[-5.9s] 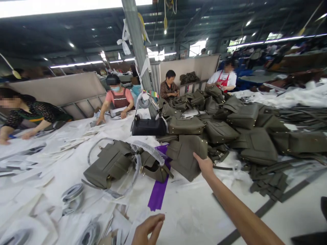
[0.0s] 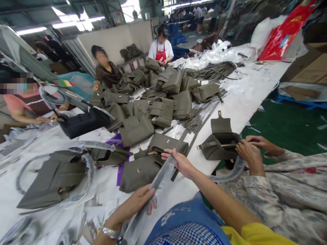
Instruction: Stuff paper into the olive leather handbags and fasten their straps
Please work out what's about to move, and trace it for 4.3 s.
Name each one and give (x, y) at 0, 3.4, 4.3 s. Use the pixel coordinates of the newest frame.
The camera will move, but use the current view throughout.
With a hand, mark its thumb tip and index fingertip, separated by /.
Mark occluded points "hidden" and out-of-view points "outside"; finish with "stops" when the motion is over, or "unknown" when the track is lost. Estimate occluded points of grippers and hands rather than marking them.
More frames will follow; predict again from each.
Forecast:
olive leather handbag: (142, 170) (164, 191) (159, 188)
plastic-wrapped olive strap: (159, 181) (140, 198) (166, 193)
left hand: (155, 189)/(158, 197) (146, 207)/(135, 202) (163, 209)/(163, 204)
right hand: (174, 149)/(166, 150) (164, 183)/(161, 171) (172, 184)/(165, 180)

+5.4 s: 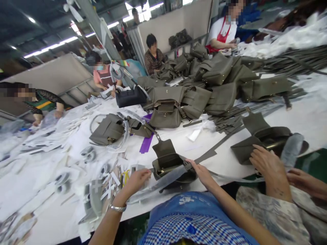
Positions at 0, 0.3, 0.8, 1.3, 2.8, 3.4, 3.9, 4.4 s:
olive leather handbag: (171, 170) (172, 167) (172, 166) (174, 164) (177, 156) (172, 168) (172, 164) (179, 171)
plastic-wrapped olive strap: (168, 179) (170, 177) (173, 176) (171, 177) hidden (177, 169) (180, 170) (183, 162)
left hand: (151, 173)/(151, 175) (183, 167)/(182, 164) (189, 164)/(186, 168) (187, 161)/(185, 167) unknown
right hand: (191, 161)/(184, 160) (191, 161)/(184, 160) (192, 172)/(191, 160) (195, 163)/(194, 167) (187, 175)/(185, 165) (187, 167)/(187, 169) (187, 167)/(197, 157) (186, 166)/(186, 164)

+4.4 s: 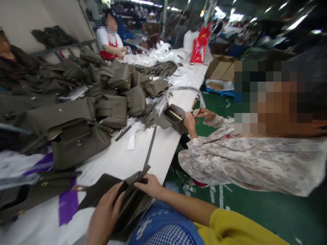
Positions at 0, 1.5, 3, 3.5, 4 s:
olive leather handbag: (125, 204) (123, 206) (121, 216) (102, 189) (118, 209)
plastic-wrapped olive strap: (125, 189) (129, 198) (131, 202) (133, 202) (135, 202)
right hand: (130, 190)/(131, 187) (141, 203)/(135, 201) (136, 205)/(131, 201) (166, 140)/(162, 139) (142, 197)/(142, 195)

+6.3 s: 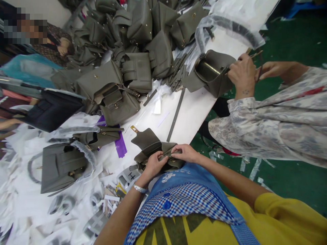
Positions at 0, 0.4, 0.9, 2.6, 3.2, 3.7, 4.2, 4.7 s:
olive leather handbag: (158, 156) (157, 156) (157, 157) (147, 161) (154, 164) (157, 164) (160, 163) (161, 165)
plastic-wrapped olive strap: (165, 156) (165, 156) (166, 156) (142, 177) (144, 198) (142, 203) (144, 211) (151, 205)
left hand: (169, 157)/(166, 158) (168, 157)/(165, 158) (168, 158)/(166, 158) (130, 191)/(133, 180) (137, 132)/(147, 135) (158, 166)/(160, 149) (160, 162)/(158, 144) (165, 169)/(165, 159)
right hand: (172, 155)/(172, 154) (171, 155)/(171, 155) (172, 157)/(170, 155) (146, 163)/(146, 157) (157, 200)/(164, 199) (162, 218)/(164, 210) (164, 228)/(168, 217) (168, 217)/(169, 207)

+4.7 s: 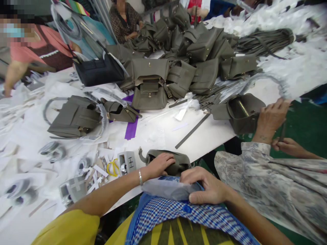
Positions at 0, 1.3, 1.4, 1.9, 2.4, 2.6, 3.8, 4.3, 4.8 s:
olive leather handbag: (169, 164) (166, 160) (166, 160) (166, 160) (163, 159) (162, 159) (170, 160) (173, 153) (169, 160)
plastic-wrapped olive strap: (170, 189) (184, 172) (185, 176) (193, 169) (188, 167) (188, 168) (183, 166) (203, 165) (184, 167)
left hand: (173, 169)/(176, 160) (141, 158)/(136, 165) (147, 160)/(142, 165) (128, 133)/(125, 130) (134, 140)/(138, 137) (135, 138)/(138, 134) (150, 145)/(151, 142) unknown
right hand: (189, 203)/(184, 198) (221, 181)/(210, 172) (215, 169)/(205, 153) (174, 152)/(170, 154) (167, 159)/(164, 157) (170, 158)/(166, 160) (175, 162)/(171, 166) (170, 165)/(165, 161) (164, 158)/(162, 162)

